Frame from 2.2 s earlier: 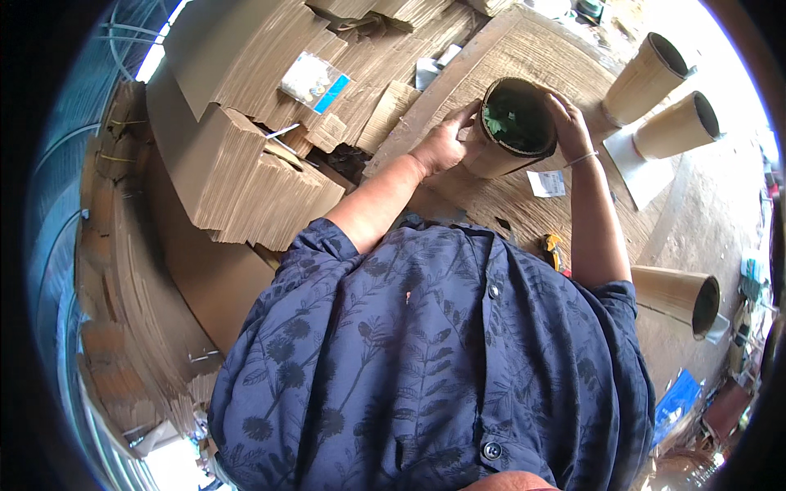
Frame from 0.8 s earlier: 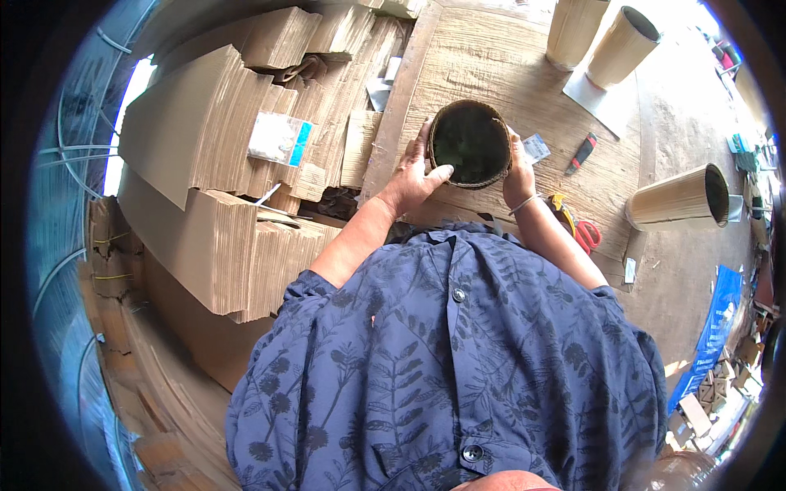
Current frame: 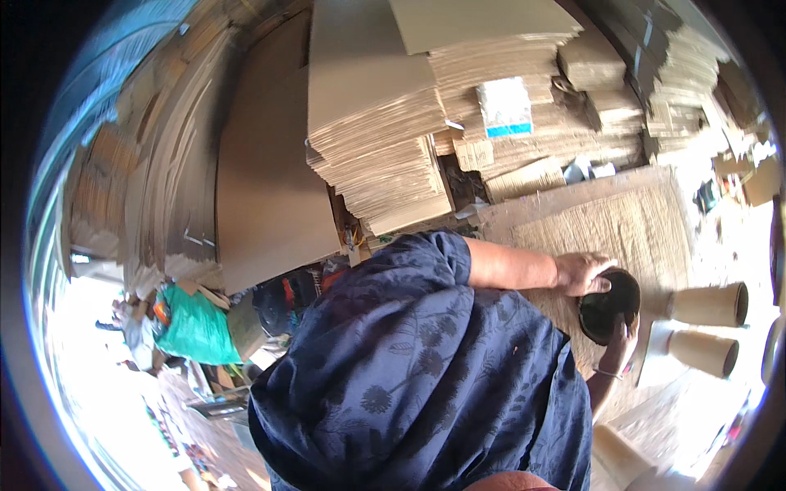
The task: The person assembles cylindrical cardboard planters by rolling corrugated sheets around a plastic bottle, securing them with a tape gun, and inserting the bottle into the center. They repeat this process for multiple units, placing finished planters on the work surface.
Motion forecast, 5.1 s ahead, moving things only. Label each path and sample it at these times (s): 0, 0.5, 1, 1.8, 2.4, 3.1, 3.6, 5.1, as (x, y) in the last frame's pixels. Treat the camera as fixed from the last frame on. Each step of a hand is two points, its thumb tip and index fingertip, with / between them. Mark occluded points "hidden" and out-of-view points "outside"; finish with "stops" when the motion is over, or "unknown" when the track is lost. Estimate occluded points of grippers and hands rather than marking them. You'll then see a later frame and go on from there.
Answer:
cardboard tube with green plant inside: (607, 306) (623, 277) (634, 276) (619, 281) (611, 274) (654, 292) (654, 292) hidden
long corrugated cardboard sheet: (479, 20) (479, 20) (479, 20) (479, 20) outside (482, 6) (449, 12) (364, 14)
left hand: (607, 290)/(614, 265) (457, 173)/(452, 164) (415, 115)/(397, 74) (387, 109)/(382, 105) (442, 37)/(444, 31) (403, 116)/(415, 105) (358, 143)/(369, 135) (414, 149)/(388, 122)
right hand: (623, 313)/(631, 303) (653, 293)/(655, 283) (661, 287)/(662, 282) (664, 305)/(665, 297) (644, 288)/(645, 282) (517, 140)/(513, 109) (461, 157)/(459, 138) (474, 122)/(457, 81)

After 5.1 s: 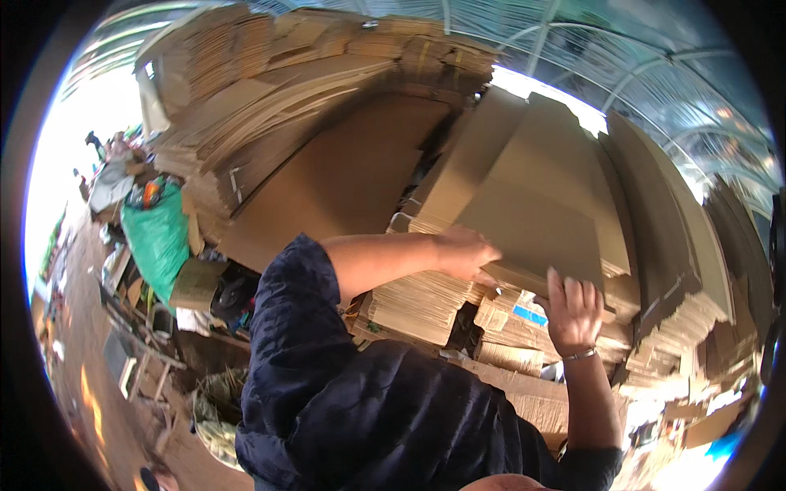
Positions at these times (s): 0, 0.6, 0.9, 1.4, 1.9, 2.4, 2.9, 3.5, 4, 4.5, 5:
long corrugated cardboard sheet: (540, 190) (536, 181) (535, 177) (540, 173) (544, 170) (549, 165) (564, 180) (561, 170) (553, 174) (558, 185) (571, 197)
left hand: (489, 290)/(484, 259) (511, 268)/(509, 244) (501, 260)/(500, 239) (510, 224)/(504, 208) (515, 230)/(510, 210) (537, 199)/(538, 181) (547, 219)/(541, 203) (529, 230)/(531, 209) (526, 240)/(532, 217) (513, 247)/(517, 229) (501, 263)/(510, 246)
right hand: (541, 300)/(554, 271) (545, 286)/(572, 270) (547, 281)/(567, 252) (554, 271)/(572, 248) (581, 255)/(603, 239) (601, 245)/(622, 231) (609, 244)/(630, 228) (587, 260)/(606, 246) (578, 280)/(593, 262) (577, 277)/(587, 252) (577, 285)/(579, 276)

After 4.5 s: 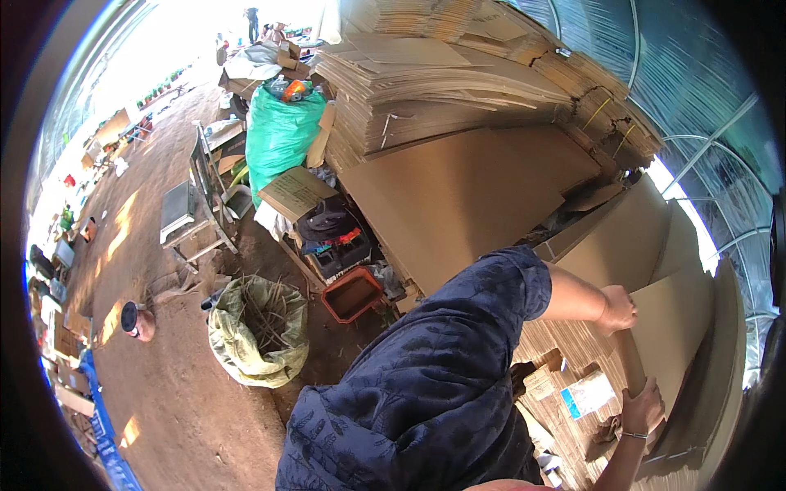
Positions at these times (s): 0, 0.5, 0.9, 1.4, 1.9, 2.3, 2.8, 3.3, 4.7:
long corrugated cardboard sheet: (672, 313) (673, 329) (673, 341) (683, 370) (622, 487) outside outside outside outside
left hand: (607, 342)/(619, 328) (591, 349)/(606, 339) (578, 342)/(598, 329) (582, 389)/(593, 375) (575, 466)/(596, 456) (563, 480)/(583, 475) (535, 490)/outside (494, 468)/(504, 477) (456, 466)/(469, 471)
right hand: (634, 399)/(655, 383) (632, 406)/(638, 400) (617, 397)/(624, 390) (632, 405)/(638, 402) outside outside outside outside (438, 488)/outside

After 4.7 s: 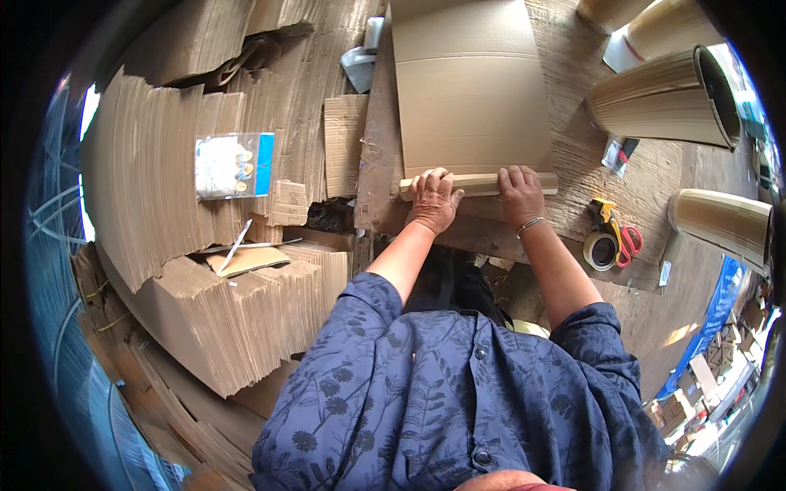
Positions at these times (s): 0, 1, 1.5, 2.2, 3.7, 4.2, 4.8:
long corrugated cardboard sheet: (467, 80) (467, 56) (466, 46) (463, 20) (487, 37) (485, 10) (488, 6)
left hand: (458, 191)/(451, 172) (457, 119)/(449, 119) (472, 97)/(466, 97) (471, 67)/(465, 66) (477, 108)/(471, 103) (468, 81)/(461, 78) (464, 48)/(455, 52)
right hand: (501, 185)/(502, 168) (483, 123)/(492, 108) (485, 78)/(494, 76) (482, 55)/(488, 55) (494, 124)/(504, 119) (493, 70)/(501, 74) (483, 89)/(483, 66)

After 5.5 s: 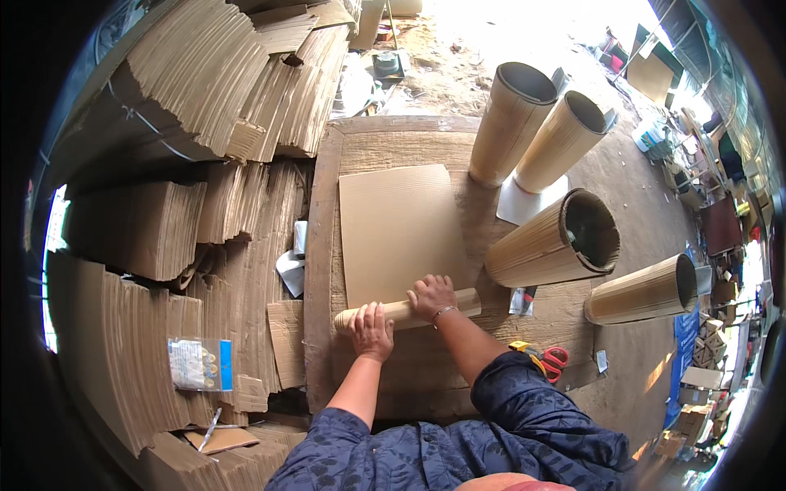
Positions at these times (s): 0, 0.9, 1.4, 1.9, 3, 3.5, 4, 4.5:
long corrugated cardboard sheet: (400, 245) (396, 220) (413, 330) (413, 304) (410, 257) (436, 284) (409, 365) hidden
left hand: (389, 317)/(382, 308) (380, 236)/(372, 238) (411, 373)/(403, 354) (401, 299)/(394, 297) (411, 274)/(406, 240) (414, 320)/(409, 283) (428, 370)/(427, 330) (420, 380)/(416, 345)
right hand: (407, 292)/(416, 286) (407, 255)/(402, 236) (428, 372)/(429, 350) (420, 283)/(431, 276) (410, 239)/(415, 243) (448, 311)/(457, 285) (419, 394)/(424, 374) (379, 414)/(373, 374)

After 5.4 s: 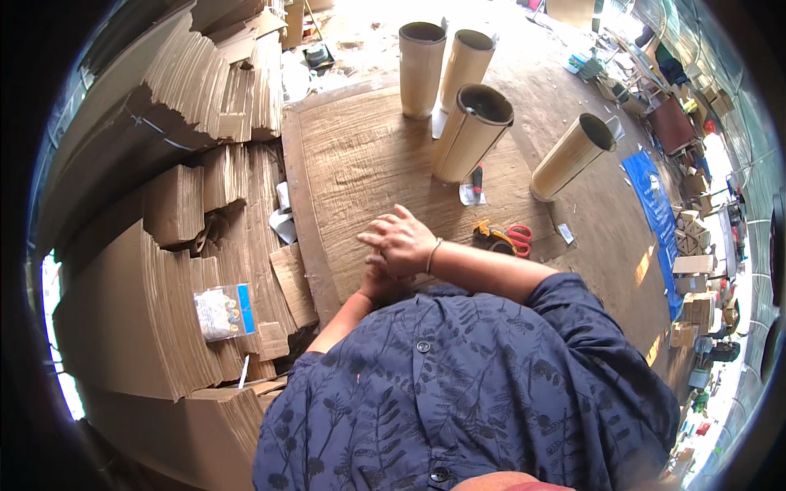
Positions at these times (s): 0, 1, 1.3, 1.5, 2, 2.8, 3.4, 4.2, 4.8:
cardboard tube with green plant inside: (470, 135) (470, 135) (470, 135) (470, 135) (464, 127) (444, 158) (373, 209) (366, 230) (359, 262)
long corrugated cardboard sheet: hidden (347, 202) (338, 187) (345, 176) stops
left hand: (416, 272)/(411, 242) (347, 263)/(350, 258) (350, 274)/(358, 278) (375, 254)/(374, 266) (478, 143)/(438, 105) (454, 177)/(411, 152) (339, 262)/(338, 258) (299, 255)/(299, 257) (282, 260)/(289, 259)
right hand: (372, 262)/(361, 234) (460, 188)/(461, 169) (484, 148)/(503, 122) (477, 145)/(487, 108) (472, 157)/(480, 111) (460, 184)/(460, 130) (392, 168)/(394, 155) (414, 199)/(416, 192) (416, 267)/(425, 254)

